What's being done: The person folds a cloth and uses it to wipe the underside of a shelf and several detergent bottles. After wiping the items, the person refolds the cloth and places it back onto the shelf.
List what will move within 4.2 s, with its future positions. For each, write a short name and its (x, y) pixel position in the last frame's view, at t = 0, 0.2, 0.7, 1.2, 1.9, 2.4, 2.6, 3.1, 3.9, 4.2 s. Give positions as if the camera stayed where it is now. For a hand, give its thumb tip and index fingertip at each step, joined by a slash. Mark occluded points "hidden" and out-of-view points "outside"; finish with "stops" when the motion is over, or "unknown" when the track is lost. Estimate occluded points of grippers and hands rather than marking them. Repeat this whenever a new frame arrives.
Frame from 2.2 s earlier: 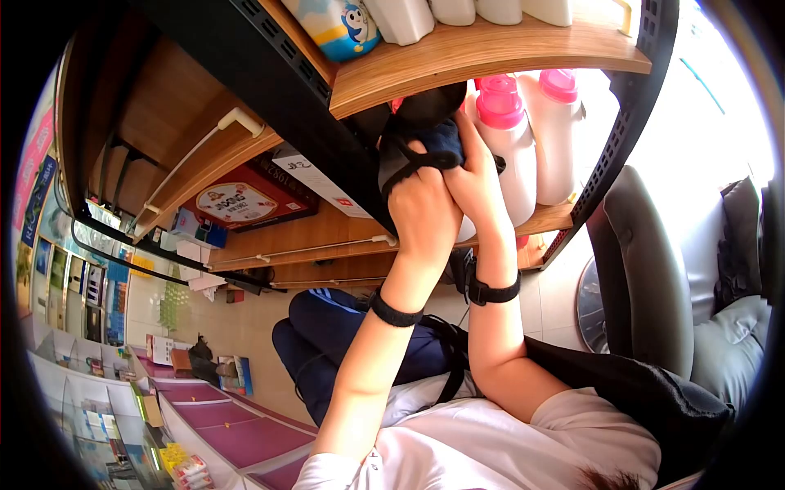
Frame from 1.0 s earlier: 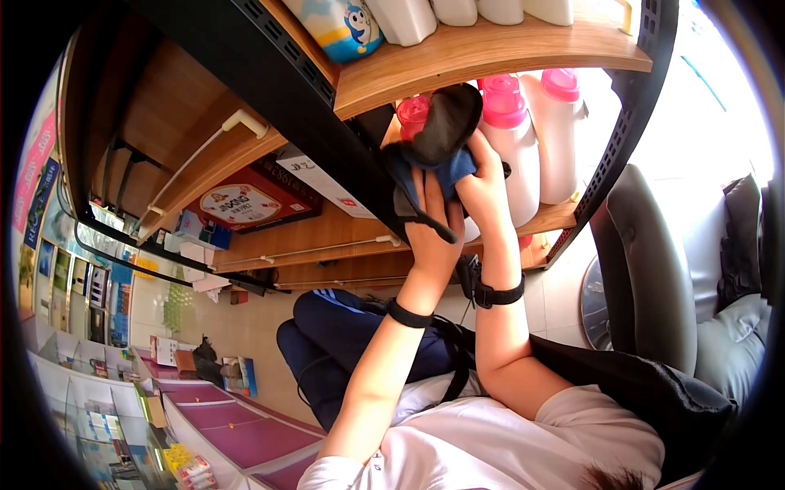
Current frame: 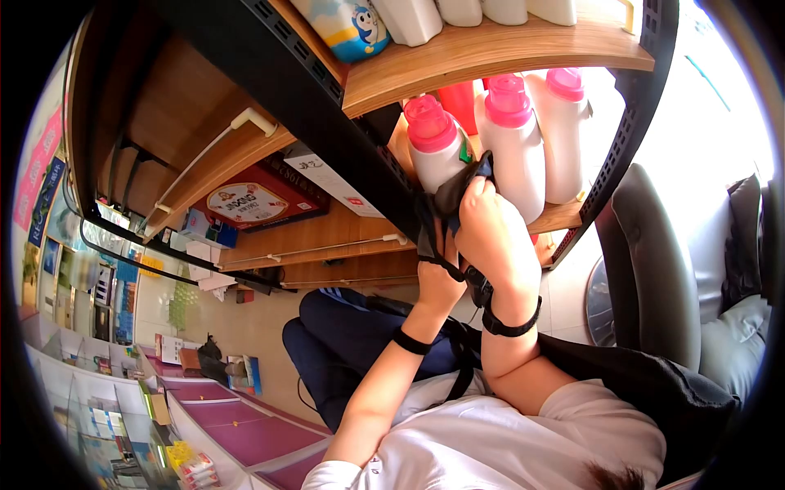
dark blue and gray cloth: (449, 201) (450, 210) (529, 129) (516, 119) (523, 128) (538, 135) (541, 139) (536, 145) (513, 184) (511, 195)
left hand: (474, 247)/(453, 216) (476, 247)/(454, 215) (494, 173)/(499, 124) (516, 151)/(501, 108) (514, 159)/(508, 120) (540, 162)/(548, 124) (537, 167)/(546, 130) (536, 172)/(543, 138) (517, 213)/(520, 172) (517, 234)/(524, 198)
right hand: (474, 212)/(478, 191) (473, 225)/(476, 220) (556, 178)/(574, 118) (531, 146)/(543, 115) (532, 152)/(543, 122) (561, 153)/(569, 128) (557, 160)/(569, 131) (554, 163)/(563, 133) (523, 196)/(541, 198) (524, 195)/(540, 191)

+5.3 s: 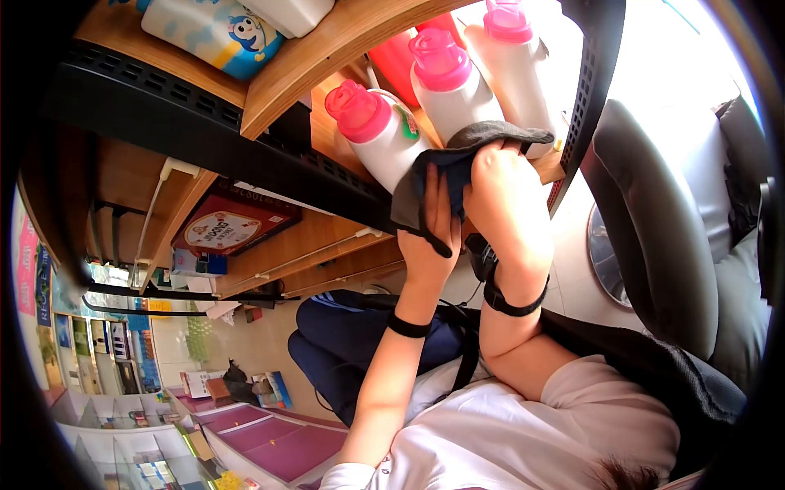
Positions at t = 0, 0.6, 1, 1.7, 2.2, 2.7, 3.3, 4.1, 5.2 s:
dark blue and gray cloth: (451, 171) (454, 191) (397, 147) (417, 197) (416, 196) (422, 188) (481, 100) (484, 131) (475, 113)
left hand: (451, 212)/(442, 170) (471, 220)/(464, 197) (434, 195)/(403, 166) (441, 232)/(424, 204) (438, 223)/(425, 199) (433, 225)/(419, 197) (498, 154)/(494, 110) (482, 186)/(489, 148) (477, 175)/(480, 141)
right hand: (479, 176)/(493, 160) (482, 185)/(487, 173) (417, 161)/(418, 135) (452, 207)/(455, 195) (453, 205)/(455, 193) (452, 193)/(452, 181) (497, 131)/(502, 125) (487, 155)/(500, 151) (476, 130)/(489, 131)

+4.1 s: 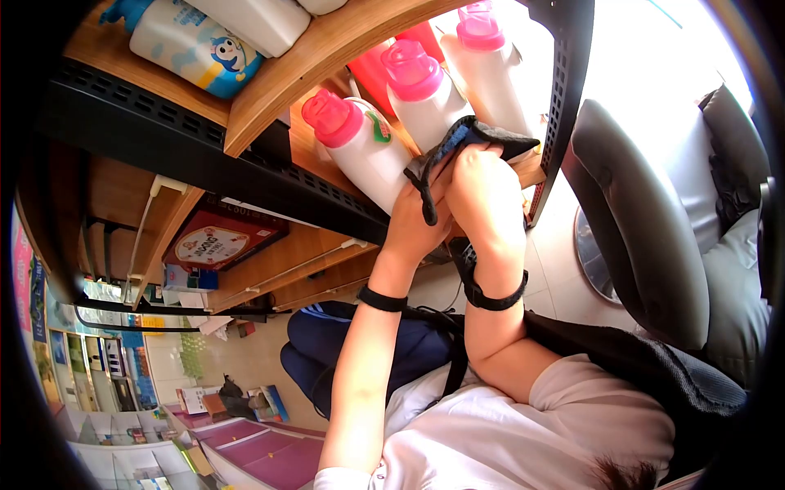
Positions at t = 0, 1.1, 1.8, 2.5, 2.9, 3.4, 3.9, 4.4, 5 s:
dark blue and gray cloth: (461, 140) (452, 123) (426, 215) (389, 176) (397, 184) (377, 145) (376, 134) (369, 106) (375, 106)
left hand: (462, 193)/(466, 156) (457, 183)/(458, 150) (446, 234)/(446, 210) (423, 208)/(407, 176) (431, 209)/(405, 176) (390, 197)/(373, 157) (396, 167)/(385, 138) (352, 119)/(328, 76) (371, 135)/(342, 95)
right hand: (465, 163)/(478, 158) (453, 139)/(467, 139) (433, 204)/(440, 201) (418, 186)/(416, 177) (418, 183)/(422, 177) (407, 171)/(401, 115) (398, 152)/(394, 122) (389, 139)/(388, 107) (397, 140)/(398, 111)

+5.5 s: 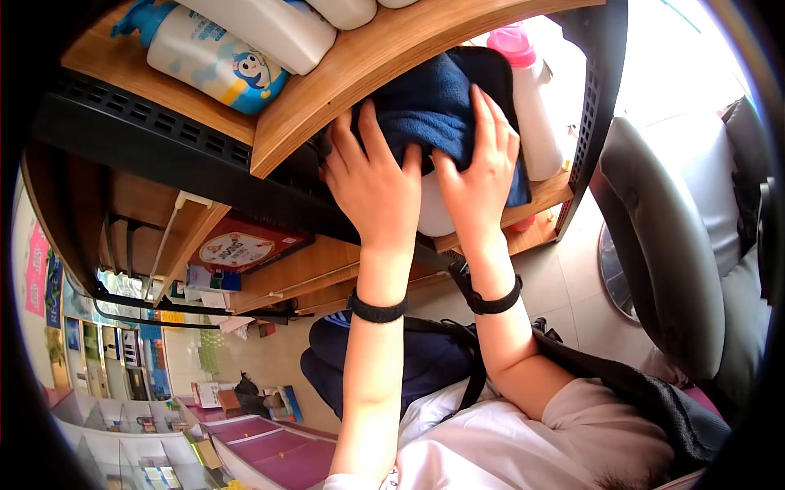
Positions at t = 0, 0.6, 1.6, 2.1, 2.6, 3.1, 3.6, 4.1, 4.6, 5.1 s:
dark blue and gray cloth: (429, 115) (430, 141) (414, 173) (404, 169) (399, 151) (410, 164) (412, 164) (404, 149) (407, 134) (404, 122)
left hand: (404, 140)/(372, 104) (414, 165)/(393, 130) (439, 220)/(401, 199) (434, 188)/(369, 161) (395, 159)/(339, 120) (422, 181)/(370, 155) (427, 189)/(388, 163) (428, 174)/(404, 137) (417, 154)/(388, 110) (401, 134)/(356, 94)
right hand: (446, 145)/(478, 86) (449, 153)/(466, 126) (441, 182)/(403, 148) (434, 180)/(406, 127) (421, 167)/(406, 128) (426, 170)/(408, 130) (427, 169)/(411, 133) (433, 167)/(419, 130) (433, 158)/(427, 120) (427, 157)/(429, 119)

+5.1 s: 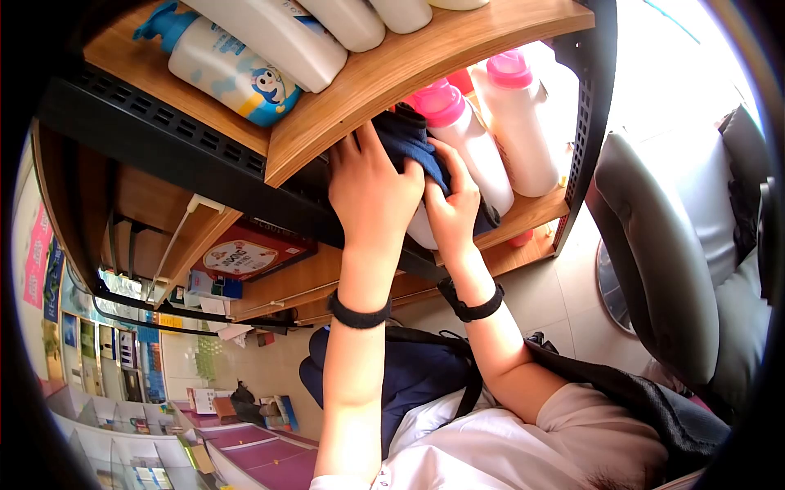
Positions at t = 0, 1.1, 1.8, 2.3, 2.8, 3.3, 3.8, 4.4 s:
dark blue and gray cloth: (408, 140) (407, 151) (407, 159) (412, 178) (409, 185) (413, 208) (427, 205) (447, 142)
left hand: (405, 151)/(364, 111) (392, 165)/(379, 130) (405, 175)/(382, 143) (414, 201)/(395, 173) (430, 229)/(396, 207) (441, 239)/(408, 215) (422, 247)/(418, 218) (436, 190)/(447, 153)
right hand: (429, 173)/(432, 137) (424, 179)/(429, 142) (426, 180)/(429, 147) (426, 182)/(422, 150) (436, 202)/(404, 154) (424, 210)/(443, 201) (450, 203)/(452, 190) (459, 157)/(485, 111)

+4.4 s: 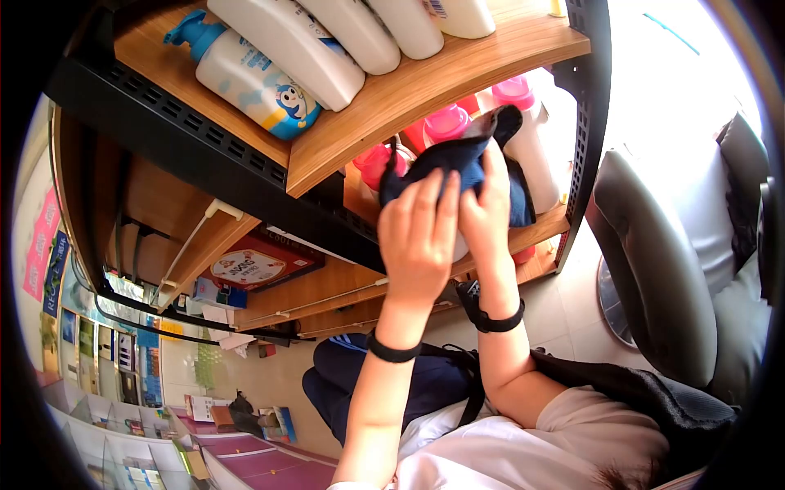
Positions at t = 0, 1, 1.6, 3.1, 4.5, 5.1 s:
dark blue and gray cloth: (454, 162) (426, 152) stops
left hand: (443, 206)/(454, 172) (410, 186)/(408, 152) (400, 192)/(395, 157) (403, 174)/(390, 145) (413, 194)/(406, 163) (421, 195)/(410, 170)
right hand: (464, 176)/(489, 133) (445, 139)/(436, 114) (441, 153)/(432, 110) (433, 139)/(440, 103) (432, 135)/(436, 105) (447, 145)/(437, 106)

